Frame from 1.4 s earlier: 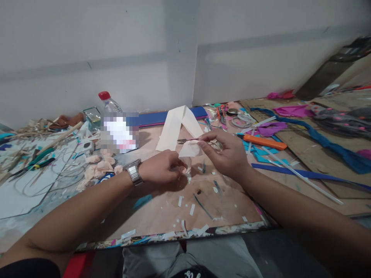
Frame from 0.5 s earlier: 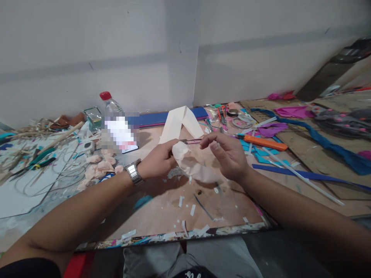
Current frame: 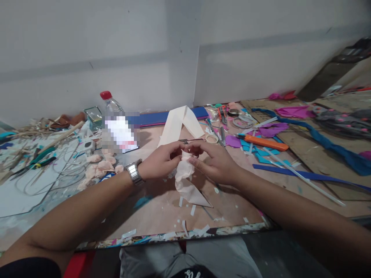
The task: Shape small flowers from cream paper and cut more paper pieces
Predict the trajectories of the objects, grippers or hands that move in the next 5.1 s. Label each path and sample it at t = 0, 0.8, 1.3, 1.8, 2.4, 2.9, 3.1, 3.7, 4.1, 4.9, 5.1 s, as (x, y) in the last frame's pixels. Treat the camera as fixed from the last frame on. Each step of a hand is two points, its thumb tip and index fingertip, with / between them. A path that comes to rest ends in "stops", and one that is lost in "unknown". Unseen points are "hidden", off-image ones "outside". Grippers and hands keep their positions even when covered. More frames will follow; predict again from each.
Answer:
cream crepe paper strip: (186, 179) (186, 171) (178, 177) (182, 180) (174, 182) (178, 177) stops
left hand: (186, 158)/(191, 154) (190, 166)/(193, 147) (182, 163)/(190, 150) (193, 168)/(193, 152) (192, 168)/(195, 147) (193, 162)/(193, 144) (193, 164)/(194, 146) (190, 162)/(195, 147) (189, 162)/(195, 147) (193, 157)/(194, 148) (193, 159)/(191, 150)
right hand: (189, 159)/(185, 149) (191, 154)/(188, 151) (185, 173)/(182, 151) (188, 161)/(183, 149) (190, 157)/(187, 159) (187, 167)/(186, 155) (188, 164)/(186, 158) (190, 161)/(184, 156) (192, 161)/(185, 156) (195, 157)/(187, 156) (191, 161)/(189, 155)

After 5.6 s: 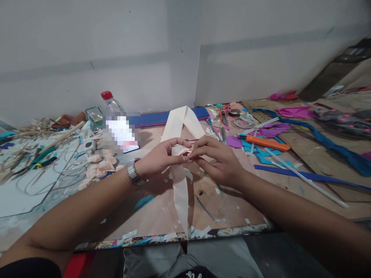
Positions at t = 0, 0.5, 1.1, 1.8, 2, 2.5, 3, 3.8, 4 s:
cream crepe paper strip: (180, 178) (180, 178) (179, 179) (180, 179) (179, 179) (179, 179) (178, 179) (186, 186) (186, 185)
left hand: (193, 159)/(192, 148) (192, 155)/(191, 147) (192, 156)/(190, 150) (192, 155)/(190, 148) (193, 155)/(190, 149) (193, 155)/(189, 146) (191, 153)/(191, 146) (194, 156)/(189, 159) (193, 156)/(189, 159)
right hand: (195, 157)/(188, 158) (195, 157)/(190, 160) (193, 160)/(184, 156) (188, 162)/(192, 155) (188, 161)/(191, 155) (190, 158)/(191, 155) (194, 156)/(189, 154) (195, 155)/(193, 155) (193, 158)/(191, 155)

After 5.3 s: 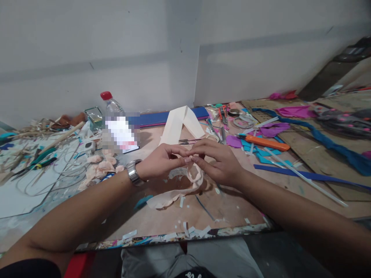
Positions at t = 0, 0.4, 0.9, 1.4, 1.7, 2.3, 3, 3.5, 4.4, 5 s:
cream crepe paper strip: (192, 186) (194, 187) (193, 186) (194, 185) (191, 185) (198, 182) (212, 168) (202, 146) (193, 160) (192, 159)
left hand: (193, 160)/(194, 163) (193, 161)/(193, 165) (192, 157)/(190, 159) (190, 153)/(189, 158) (191, 154)/(190, 156) (190, 150)/(186, 150) (179, 144)/(177, 143) (190, 156)/(187, 153) (195, 163)/(191, 159) (192, 161)/(188, 160)
right hand: (193, 158)/(187, 156) (194, 159)/(187, 156) (191, 157)/(185, 153) (192, 156)/(188, 153) (193, 155)/(191, 155) (199, 145)/(193, 142) (212, 154)/(191, 150) (203, 141)/(207, 124) (193, 159)/(194, 159) (191, 160)/(194, 160)

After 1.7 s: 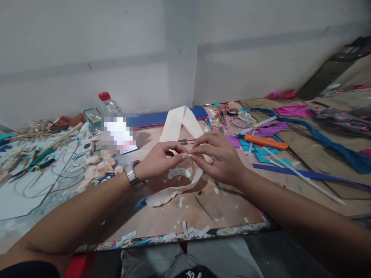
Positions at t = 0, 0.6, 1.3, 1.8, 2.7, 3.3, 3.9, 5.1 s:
cream crepe paper strip: (190, 185) (197, 182) (211, 168) (201, 146) (191, 160) stops
left hand: (190, 154)/(189, 156) (189, 150)/(185, 150) (177, 144)/(176, 143) (189, 156)/(186, 153) (193, 163)/(190, 159) (191, 161)/(187, 160) (189, 157)/(194, 156) (191, 156)/(190, 156)
right hand: (192, 155)/(190, 155) (198, 145)/(192, 142) (210, 153)/(190, 150) (202, 141)/(206, 124) (192, 159)/(193, 159) (190, 160)/(193, 160) (191, 156)/(197, 156) (191, 157)/(192, 158)

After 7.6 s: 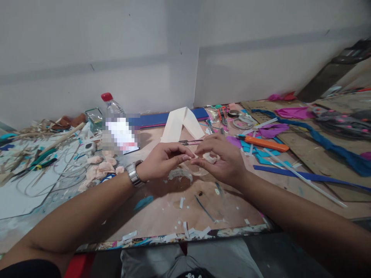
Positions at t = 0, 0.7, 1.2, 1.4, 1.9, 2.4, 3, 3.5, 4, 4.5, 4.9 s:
cream crepe paper strip: (201, 158) (197, 158) (200, 162) (199, 162) (198, 160) (198, 162) (202, 145) (209, 138) (194, 160) (191, 160) (198, 142)
left hand: (192, 157)/(194, 159) (193, 157)/(188, 153) (193, 159)/(196, 159) (193, 158)/(195, 159) (191, 152)/(190, 152) (188, 147)/(186, 149) (175, 135)/(176, 135) (176, 140)/(178, 146) (180, 149)/(184, 152) (181, 150)/(184, 152) (172, 139)/(175, 143)
right hand: (189, 163)/(196, 157) (191, 160)/(191, 159) (191, 161)/(197, 159) (189, 162)/(197, 159) (191, 159)/(194, 156) (201, 150)/(201, 133) (214, 158)/(195, 153) (220, 132)/(217, 134) (211, 144)/(193, 141) (189, 163)/(193, 165) (207, 144)/(205, 147)

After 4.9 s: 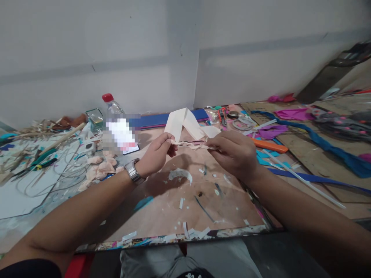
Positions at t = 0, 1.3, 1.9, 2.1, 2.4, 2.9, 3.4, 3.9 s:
cream crepe paper strip: (198, 143) (201, 157) stops
left hand: (172, 140)/(175, 144) (189, 152)/(190, 154) (193, 154)/(191, 154) (192, 154)/(191, 154) (193, 158)/(190, 156) (192, 156)/(191, 153) (192, 156)/(193, 153) (194, 161)/(190, 158)
right hand: (207, 145)/(204, 148) (189, 160)/(192, 156) (190, 159)/(193, 158) stops

